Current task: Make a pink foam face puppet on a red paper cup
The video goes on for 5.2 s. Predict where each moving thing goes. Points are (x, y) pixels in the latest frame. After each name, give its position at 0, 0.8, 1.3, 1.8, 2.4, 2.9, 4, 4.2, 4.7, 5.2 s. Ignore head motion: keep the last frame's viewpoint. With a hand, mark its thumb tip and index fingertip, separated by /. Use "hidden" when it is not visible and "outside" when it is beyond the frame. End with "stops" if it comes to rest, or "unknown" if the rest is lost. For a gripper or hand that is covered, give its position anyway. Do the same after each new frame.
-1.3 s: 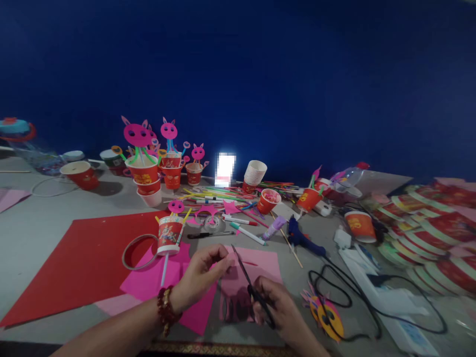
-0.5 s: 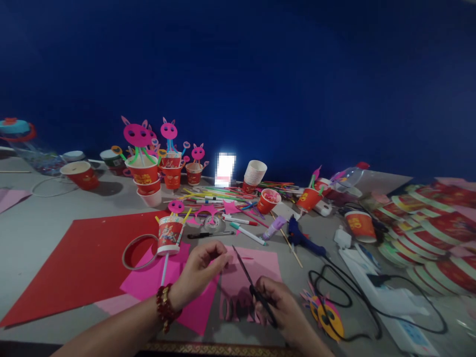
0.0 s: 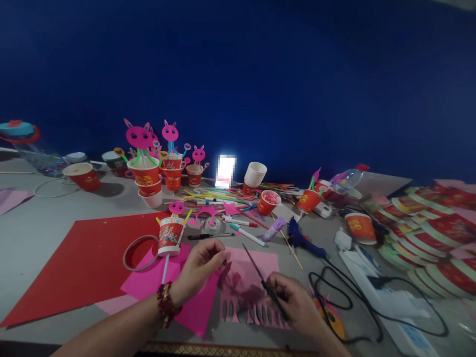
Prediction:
black-handled scissors: (264, 285) (282, 282) (297, 291) stops
white marker with green cap: (248, 235) (248, 235) (248, 235) (248, 235) (248, 235) (248, 235) (248, 234) (252, 232) (260, 278) (274, 278)
light pink foam scrap with round hole: (232, 285) (232, 285) (232, 285) (232, 285) (239, 303) (286, 265) (292, 258) stops
small light pink foam cutout: (228, 255) (232, 264) (238, 268) (234, 268) hidden hidden hidden hidden hidden hidden
left hand: (230, 250)/(223, 261) (233, 258)/(230, 267) (237, 263)/(234, 274) (232, 264)/(234, 271) (231, 262)/(233, 271) (236, 262)/(236, 269) (233, 298)/(236, 279) (234, 297)/(236, 278) (236, 280)/(238, 272) (241, 283)/(237, 288)
right hand: (262, 293)/(276, 297) (291, 296)/(295, 290) (241, 267)/(248, 272) (259, 275)/(259, 278) (249, 294)/(240, 283) (292, 268)/(278, 254) (260, 241)/(256, 240) (262, 243)/(262, 242) (270, 280)/(263, 280) (261, 268)/(266, 284)

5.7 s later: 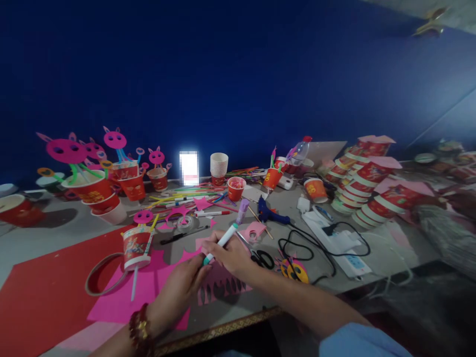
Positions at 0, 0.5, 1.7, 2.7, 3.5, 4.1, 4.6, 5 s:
white marker with green cap: (221, 244) (225, 243) (229, 250) (231, 270) (240, 287) (248, 304) (266, 250) (251, 257)
left hand: (208, 264)/(207, 272) (214, 265)/(216, 266) (214, 273)/(210, 282) (214, 292)/(216, 304) (228, 310)/(233, 314) (222, 351)/outside (198, 307)/(199, 309) (203, 299)/(202, 299)
right hand: (202, 241)/(213, 254) (204, 242)/(216, 254) (211, 239)/(220, 258) (211, 261)/(219, 278) (220, 285)/(228, 298) (244, 290)/(255, 301) (247, 244)/(257, 255) (231, 254)/(241, 263)

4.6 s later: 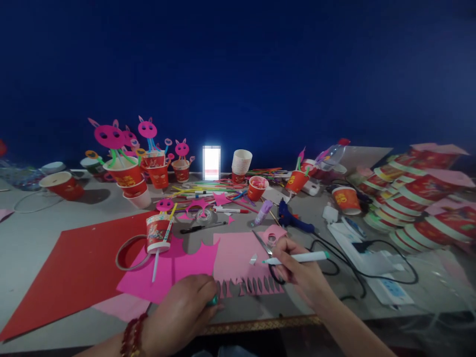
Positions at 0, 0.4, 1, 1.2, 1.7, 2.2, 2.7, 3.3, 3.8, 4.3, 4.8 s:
white marker with green cap: (296, 258) (275, 262) (255, 275) (254, 283) (249, 315) (231, 337) (223, 345) hidden hidden outside outside
left hand: (215, 300)/(216, 303) (219, 293)/(218, 293) (231, 292)/(222, 295) (233, 295)/(228, 296) (236, 324)/(226, 318) (228, 329)/(216, 314) (224, 333)/(211, 318) (214, 340)/(212, 341) outside outside outside/(200, 349)
right hand: (272, 248)/(280, 261) (255, 255)/(263, 266) (244, 261)/(244, 274) (239, 268)/(241, 281) (226, 299)/(231, 304) (224, 299)/(229, 311) (219, 297)/(222, 316) (237, 319)/(231, 345) unknown

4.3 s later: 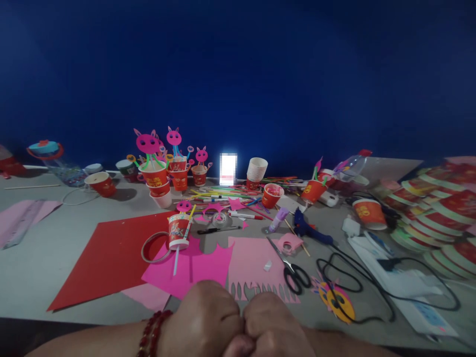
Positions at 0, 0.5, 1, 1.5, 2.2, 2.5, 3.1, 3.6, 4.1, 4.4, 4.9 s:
white marker with green cap: (260, 343) (251, 350) (270, 337) (256, 273) (248, 236) (250, 218) stops
white marker with blue tip: hidden hidden hidden hidden hidden hidden (218, 199) (222, 193) (226, 186) (258, 281) (279, 308)
left hand: (249, 344)/(232, 356) outside/(221, 340) (245, 350)/(224, 324) (246, 316)/(235, 331) (223, 269)/(231, 258) (230, 287)/(240, 290) (231, 295)/(236, 299) (231, 295)/(234, 300) (220, 276)/(232, 270) (226, 268)/(231, 269) (243, 318)/(241, 313)

